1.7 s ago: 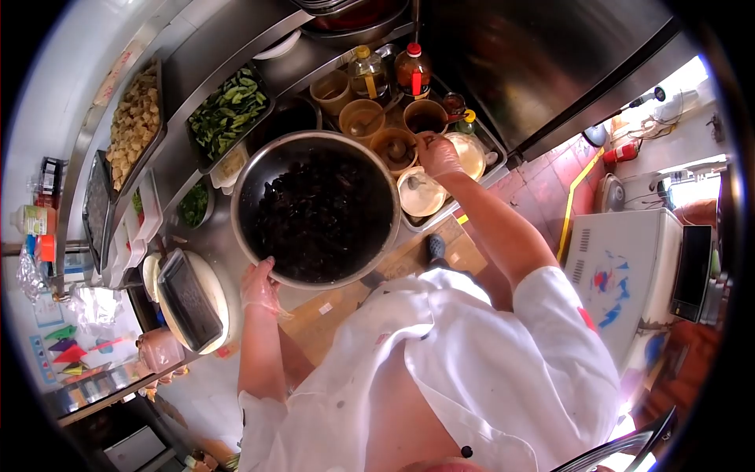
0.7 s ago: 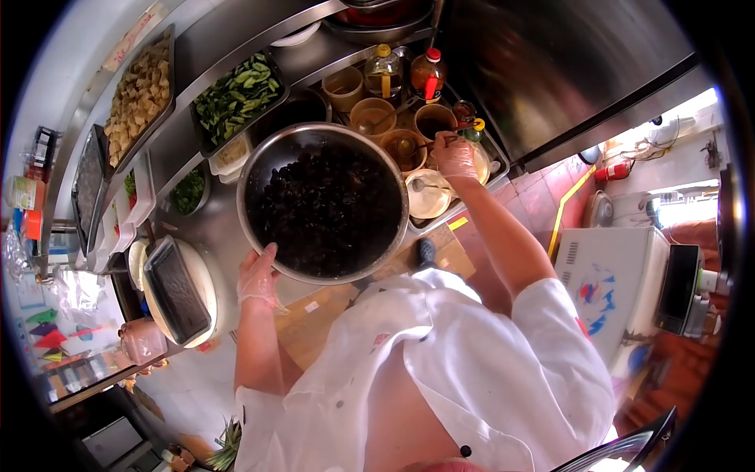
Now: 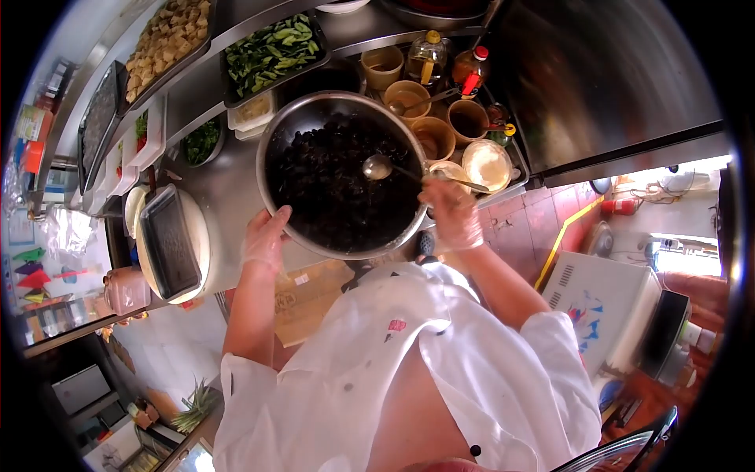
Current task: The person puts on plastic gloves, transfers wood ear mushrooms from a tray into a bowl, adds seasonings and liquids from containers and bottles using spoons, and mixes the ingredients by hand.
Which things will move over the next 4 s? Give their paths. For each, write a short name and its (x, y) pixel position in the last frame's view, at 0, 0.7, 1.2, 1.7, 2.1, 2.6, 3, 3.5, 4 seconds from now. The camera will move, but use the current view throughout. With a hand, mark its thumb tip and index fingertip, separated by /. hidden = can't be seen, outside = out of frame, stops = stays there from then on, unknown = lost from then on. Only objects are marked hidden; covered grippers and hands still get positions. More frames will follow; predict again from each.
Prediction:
long metal sauce spoon: (401, 171) (455, 140) (462, 135) (446, 145) (461, 136) (385, 131) (467, 131) (480, 126) (486, 123)
right hand: (434, 191)/(427, 182) (468, 136)/(470, 141) (473, 134)/(474, 136) (455, 143)/(458, 145) (478, 130)/(477, 139) (417, 181)/(411, 168) (491, 145)/(487, 143) (487, 128)/(485, 126) (506, 121)/(503, 124)

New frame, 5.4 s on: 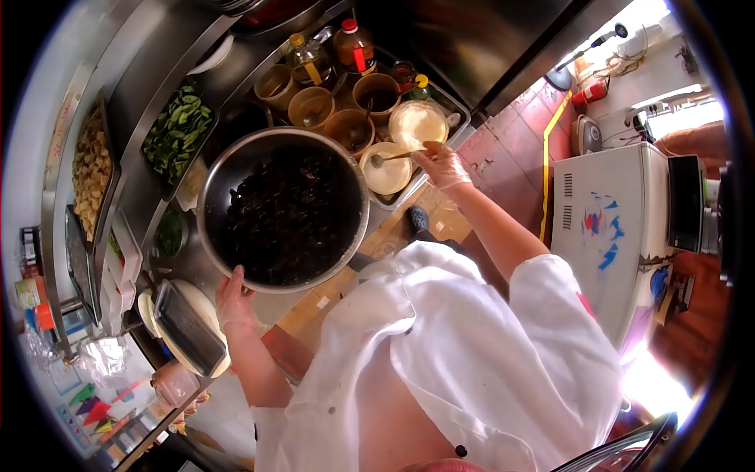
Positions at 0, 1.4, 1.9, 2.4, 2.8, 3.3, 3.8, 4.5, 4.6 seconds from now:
long metal seasoning spoon: (399, 156) (401, 157) (405, 163) (403, 168) (416, 157) (357, 156) (234, 186) (289, 164) (304, 153)
right hand: (415, 156)/(424, 146) (409, 155)/(408, 152) (420, 150)/(419, 156) (413, 158)/(412, 159) (433, 147)/(430, 156) (388, 135)/(380, 140) (242, 158)/(240, 164) (295, 169)/(287, 165) (315, 160)/(305, 154)

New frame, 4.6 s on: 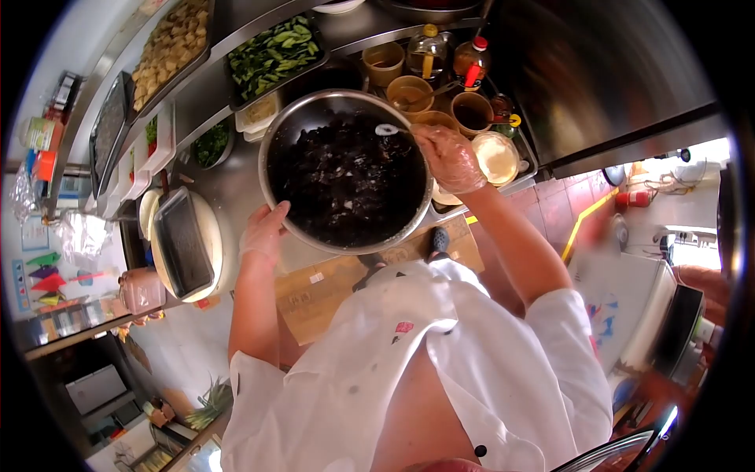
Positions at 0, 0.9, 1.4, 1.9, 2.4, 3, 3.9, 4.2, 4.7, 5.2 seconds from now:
large steel mixing bowl of wood ear mushrooms: (346, 171) (346, 172) (348, 172) (347, 172) (344, 172) (347, 172) (346, 172) (345, 173) (345, 175) (295, 221)
long metal seasoning spoon: (405, 131) (507, 167) (525, 167) (448, 146) (337, 141) (518, 148) (432, 146) (338, 143) (461, 153) (472, 169)
left hand: (284, 200)/(284, 203) (282, 205)/(273, 199) (285, 202)/(281, 201) (284, 202)/(283, 201) (284, 201)/(281, 203) (287, 202)/(282, 200) (285, 202)/(285, 200) (285, 203)/(283, 203) (285, 212)/(283, 211) (268, 302)/(266, 283)
right hand: (422, 141)/(417, 132) (523, 166)/(520, 168) (549, 170)/(544, 171) (488, 144)/(481, 146) (354, 132)/(350, 133) (533, 151)/(533, 147) (475, 142)/(466, 144) (354, 141)/(354, 140) (481, 161)/(481, 155) (490, 163)/(505, 147)

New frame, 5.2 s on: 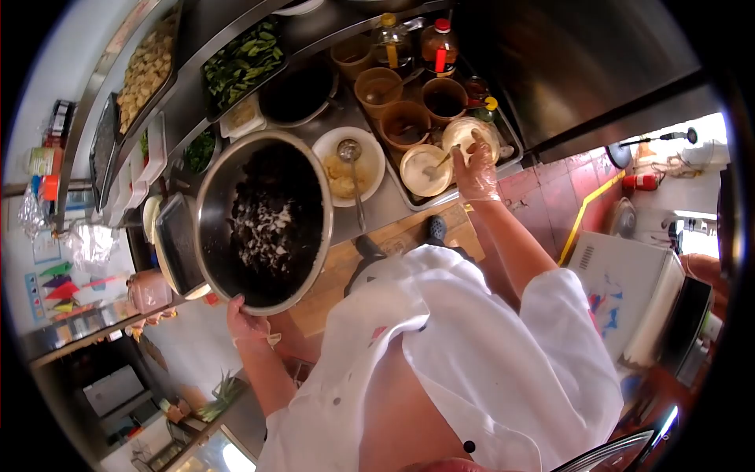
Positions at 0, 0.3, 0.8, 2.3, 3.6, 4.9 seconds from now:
large steel mixing bowl of wood ear mushrooms: (264, 222) (239, 242) (242, 222) stops
dark sauce bottle with red cap and handle: (439, 50) (439, 50) (439, 50) (439, 50) (439, 50) (445, 36)
small orange vegetable piece: hidden hidden hidden (217, 202) hidden (203, 255)
left hand: (241, 297)/(241, 281) (233, 303)/(231, 291) (227, 280)/(224, 276) (191, 219)/(201, 211) (194, 227)/(200, 217) (198, 246)/(202, 242)
right hand: (457, 151)/(474, 133) (387, 172)/(394, 153) (281, 248)/(286, 238) (229, 242)/(238, 240) (192, 233)/(202, 225) (446, 33)/(448, 36)

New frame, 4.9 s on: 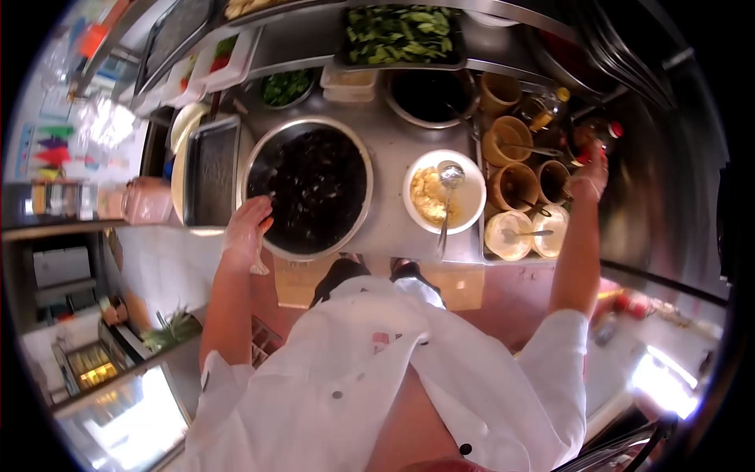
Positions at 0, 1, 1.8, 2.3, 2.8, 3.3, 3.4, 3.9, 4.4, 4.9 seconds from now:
dark sauce bottle with red cap and handle: (593, 140) (341, 228) (357, 211) (347, 213) (314, 217) (300, 217) (309, 217) (292, 222) (294, 226) (284, 233)
small orange vegetable piece: (268, 221) hidden hidden hidden hidden hidden hidden hidden hidden (235, 205)
left hand: (261, 203)/(264, 198) (253, 211)/(259, 207) (248, 219)/(257, 216) (257, 218)/(263, 213) (261, 215)/(266, 210) (255, 217)/(262, 211) (257, 217)/(262, 211) (250, 214)/(256, 211) (233, 198)/(240, 194) (229, 191)/(237, 189)
right hand: (601, 144)/(596, 143) (325, 191)/(358, 203) (348, 175)/(349, 170) (329, 174)/(341, 168) (294, 181)/(318, 176) (279, 181)/(312, 181) (285, 188)/(315, 179) (271, 191)/(302, 187) (273, 204)/(298, 202) (260, 226)/(284, 221)

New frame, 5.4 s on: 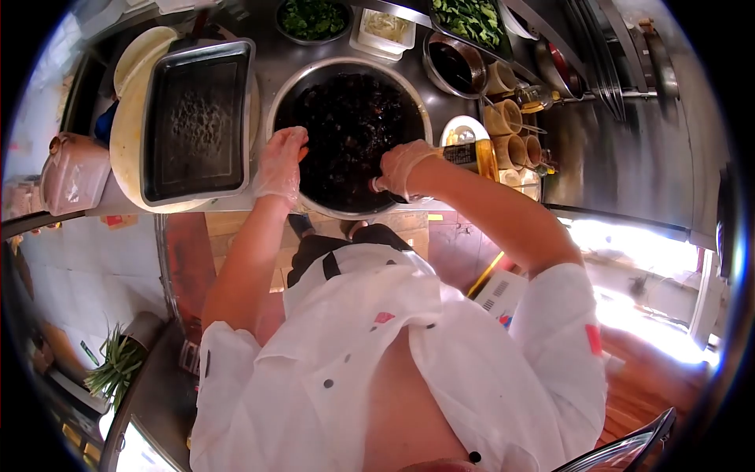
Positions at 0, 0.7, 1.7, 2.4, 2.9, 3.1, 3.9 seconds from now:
dark sauce bottle with red cap and handle: (448, 163) (462, 167) (471, 170) (457, 180) (436, 182) (441, 186) (451, 182)
small orange vegetable piece: (303, 151) (311, 154) (314, 160) (313, 160) (308, 164) (305, 166) (319, 168)
left hand: (297, 129)/(302, 130) (310, 134)/(314, 134) (314, 139)/(315, 139) (314, 139)/(315, 139) (307, 141)/(309, 141) (304, 142)/(307, 144) (319, 145)/(321, 145)
right hand: (381, 184)/(399, 176) (409, 152)/(434, 154) (437, 129)/(457, 139) (424, 137)/(441, 149) (406, 137)/(422, 150) (425, 136)/(433, 150) (452, 138)/(450, 149)

